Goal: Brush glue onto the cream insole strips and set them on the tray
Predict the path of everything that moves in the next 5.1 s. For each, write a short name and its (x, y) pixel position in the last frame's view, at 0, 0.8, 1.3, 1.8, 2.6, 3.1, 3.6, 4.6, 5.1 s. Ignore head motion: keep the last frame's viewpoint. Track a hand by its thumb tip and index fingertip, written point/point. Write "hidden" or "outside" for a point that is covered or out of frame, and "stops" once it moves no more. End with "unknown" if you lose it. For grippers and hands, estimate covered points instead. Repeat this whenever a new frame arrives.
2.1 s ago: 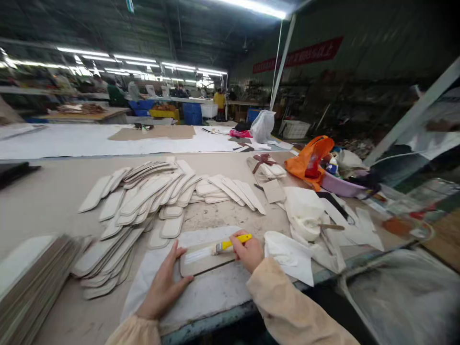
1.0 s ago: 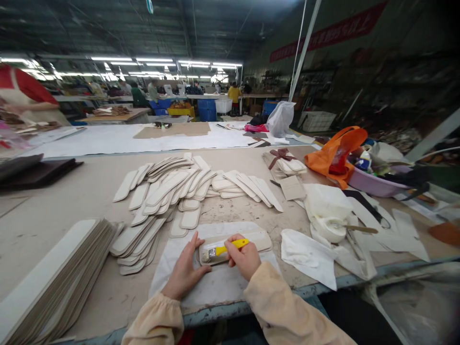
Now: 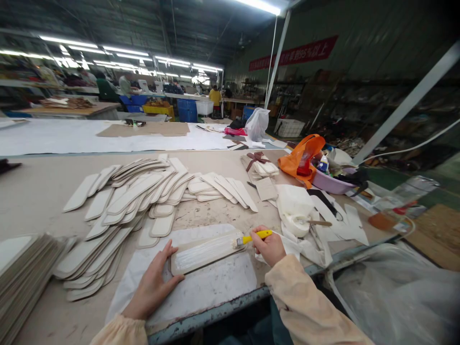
yellow-handled glue brush: (252, 238) (319, 226) (317, 226) (256, 227) (260, 229) (261, 202) (274, 196) (246, 225) (244, 224)
right hand: (252, 232)/(252, 237) (322, 221)/(320, 224) (323, 221)/(319, 225) (250, 232)/(246, 232) (254, 235)/(253, 235) (256, 214)/(256, 209) (268, 203)/(267, 204) (241, 230)/(243, 233) (239, 229)/(240, 231)

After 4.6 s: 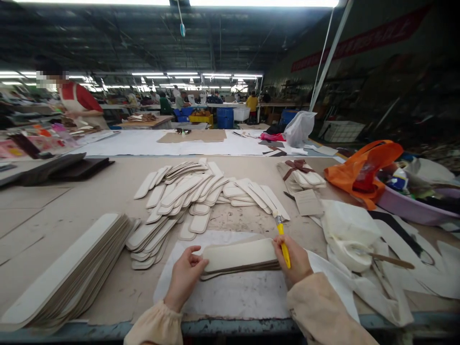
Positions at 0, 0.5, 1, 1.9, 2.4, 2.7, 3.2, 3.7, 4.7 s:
yellow-handled glue brush: (282, 240) (279, 238) (280, 240) (260, 253) (276, 244) (280, 241) (294, 236) (307, 241) (309, 241)
beige insole strip: (240, 266) (240, 266) (240, 266) (240, 266) (240, 266) (240, 266) (246, 261) (275, 299) (287, 308)
cream insole strip: (239, 254) (239, 253) (239, 254) (234, 253) (238, 252) (241, 252) (251, 260) (283, 300) (292, 307)
right hand: (276, 244)/(278, 248) (274, 243)/(274, 244) (275, 243)/(273, 244) (257, 261)/(256, 261) (269, 252)/(271, 248) (274, 250)/(275, 246) (280, 245)/(293, 242) (291, 244)/(302, 243) (297, 245)/(305, 245)

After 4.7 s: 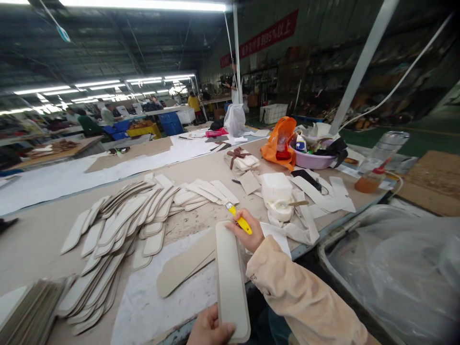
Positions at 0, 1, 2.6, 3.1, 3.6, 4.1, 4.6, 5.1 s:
yellow-handled glue brush: (239, 218) (238, 219) (235, 221) (238, 216) (234, 221) (206, 242) (181, 258) (224, 237)
beige insole strip: (231, 280) (230, 274) (124, 227) stops
cream insole strip: (231, 278) (230, 272) (125, 226) stops
right hand: (230, 226)/(237, 222) (229, 226)/(239, 225) (228, 224)/(234, 226) (234, 218)/(234, 215) (232, 218)/(232, 220) (205, 237)/(205, 242) (178, 252)/(181, 259) (221, 232)/(223, 237)

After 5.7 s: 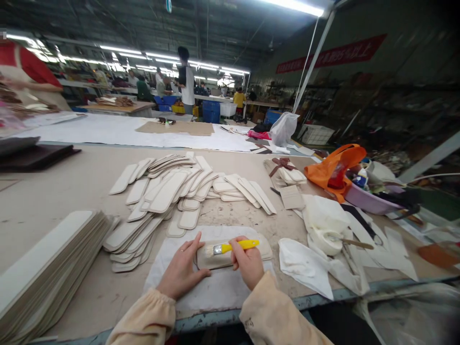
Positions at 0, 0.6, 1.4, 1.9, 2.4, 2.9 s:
yellow-handled glue brush: (233, 247) (258, 248) (233, 272) (229, 254) (232, 247) (230, 244)
right hand: (233, 240)/(232, 248) (257, 241)/(256, 247) (232, 267)/(230, 271) (230, 245)/(229, 253) (229, 241)/(228, 248) (231, 240)/(229, 245)

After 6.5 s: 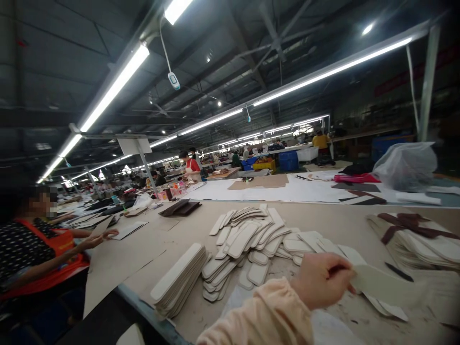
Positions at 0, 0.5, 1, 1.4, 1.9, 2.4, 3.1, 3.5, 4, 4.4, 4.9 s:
yellow-handled glue brush: hidden hidden outside outside (377, 344) (368, 340) (343, 343) (321, 338) outside outside outside
cream insole strip: (387, 287) (328, 332) (304, 314) (316, 314) (307, 332) (305, 334) (301, 334) (299, 331) (299, 331) (305, 334) (305, 334)
left hand: (353, 273)/(356, 276) (284, 309)/(279, 310) (274, 299)/(272, 297) (274, 295)/(270, 294) (269, 316)/(263, 323) (269, 323)/(263, 328) (271, 320)/(263, 321) stops

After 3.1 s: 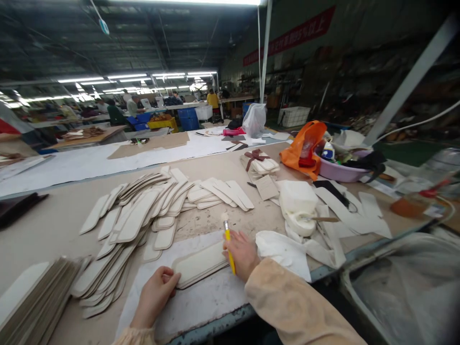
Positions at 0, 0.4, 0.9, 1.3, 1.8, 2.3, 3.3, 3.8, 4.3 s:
yellow-handled glue brush: (229, 245) (217, 254) (223, 257) (243, 234) (244, 233) (245, 232) (257, 225) (264, 225) (266, 225)
beige insole strip: (206, 266) (206, 266) (206, 266) (206, 266) (209, 262) (210, 261) (224, 272) (268, 307) (268, 304)
cream insole strip: (206, 261) (203, 261) (205, 259) (208, 259) (208, 259) (208, 258) (214, 267) (248, 295) (248, 292)
left hand: (181, 272)/(175, 278) (181, 272)/(175, 275) (181, 271)/(175, 281) (181, 272)/(175, 280) (179, 272)/(175, 279) (179, 272)/(174, 277) (219, 251)/(217, 260) (227, 272)/(252, 288) (251, 344)/(253, 327)
right hand: (226, 251)/(224, 250) (214, 263)/(212, 264) (216, 275)/(219, 263) (237, 246)/(237, 239) (239, 243)/(240, 236) (238, 240)/(242, 236) (242, 233)/(252, 227) (251, 231)/(259, 226) (252, 231)/(260, 227)

